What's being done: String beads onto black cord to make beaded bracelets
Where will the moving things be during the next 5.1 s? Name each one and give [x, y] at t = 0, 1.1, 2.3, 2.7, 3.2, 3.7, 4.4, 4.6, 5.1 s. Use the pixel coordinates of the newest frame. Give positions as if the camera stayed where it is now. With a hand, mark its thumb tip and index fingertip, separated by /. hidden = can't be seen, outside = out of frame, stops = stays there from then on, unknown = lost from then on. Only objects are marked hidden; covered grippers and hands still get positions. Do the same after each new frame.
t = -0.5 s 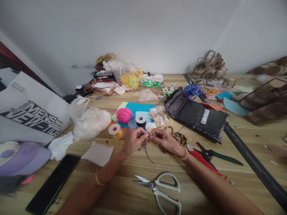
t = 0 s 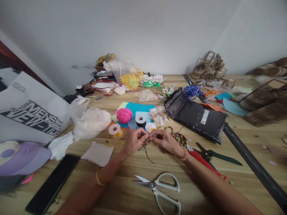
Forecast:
small multicolored beaded bracelet: [144, 143] [147, 142] [150, 147] [147, 149] [146, 146] [143, 144] [143, 156] [142, 156] [144, 152]
right hand: [149, 138]/[148, 141] [155, 135]/[155, 136] [149, 139]/[150, 141] [148, 138]/[150, 140] [150, 136]/[152, 140] [151, 138]/[153, 141] [145, 149]/[148, 152] stops

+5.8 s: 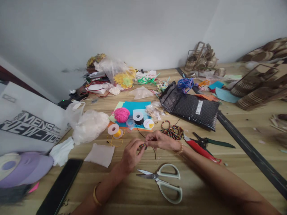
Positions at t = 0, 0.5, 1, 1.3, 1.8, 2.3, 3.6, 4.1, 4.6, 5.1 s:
left hand: [146, 147]/[146, 147] [146, 145]/[147, 148] [147, 148]/[146, 146] [146, 148]/[145, 148] [146, 148]/[143, 148] [147, 148]/[145, 148] [145, 147]/[148, 150] [141, 143]/[141, 145] [140, 140]/[138, 142] [141, 139]/[140, 142]
right hand: [144, 144]/[148, 147] [146, 144]/[147, 147] [145, 143]/[148, 147] [145, 144]/[147, 147] [145, 143]/[147, 147] [144, 143]/[147, 146] [143, 144]/[146, 146] [145, 142]/[146, 144] [146, 144]/[147, 144] [145, 140]/[145, 140]

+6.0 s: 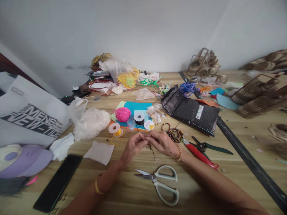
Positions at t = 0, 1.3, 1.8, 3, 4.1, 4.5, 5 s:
small multicolored beaded bracelet: [148, 145] [146, 147] [143, 143] [142, 144] [145, 142] stops
left hand: [150, 142]/[146, 143] [147, 141]/[145, 145] [143, 137]/[141, 140] [143, 137]/[140, 139] [143, 137]/[141, 140] [145, 139]/[144, 143] [144, 140]/[142, 143]
right hand: [147, 139]/[145, 142] [146, 135]/[147, 139] [145, 140]/[147, 142] [146, 139]/[139, 130] [150, 138]/[151, 141] [148, 140]/[148, 142] [147, 141]/[148, 144]

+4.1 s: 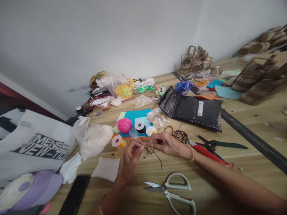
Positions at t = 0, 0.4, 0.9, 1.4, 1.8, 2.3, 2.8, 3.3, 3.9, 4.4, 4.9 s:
small multicolored beaded bracelet: [148, 152] [149, 152] [147, 153] [149, 153] [146, 154] [146, 155] [149, 155] [150, 159] [149, 157] stops
left hand: [144, 146]/[143, 150] [147, 149]/[146, 153] [146, 150]/[145, 153] [147, 150]/[146, 153] [146, 149]/[144, 153] [148, 151]/[145, 153] stops
right hand: [151, 146]/[154, 149] [149, 149]/[151, 151] [150, 150]/[152, 152] [149, 149]/[152, 153] [148, 149]/[150, 153] [149, 148]/[151, 152] [148, 151]/[147, 152] [150, 142]/[148, 142] [148, 151]/[146, 156] [147, 156]/[147, 160] [148, 153]/[149, 158]

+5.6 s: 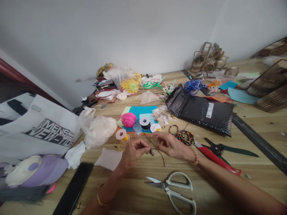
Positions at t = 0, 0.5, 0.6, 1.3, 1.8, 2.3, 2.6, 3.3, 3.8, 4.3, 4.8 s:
right hand: [156, 146]/[149, 140] [154, 147]/[152, 148] [154, 145]/[153, 147] [155, 144]/[153, 143] [149, 152]/[153, 150] [152, 149]/[155, 154] [153, 150]/[155, 157] [150, 151]/[152, 155] [152, 150]/[145, 144] [152, 144]/[153, 147] [151, 146]/[152, 147]

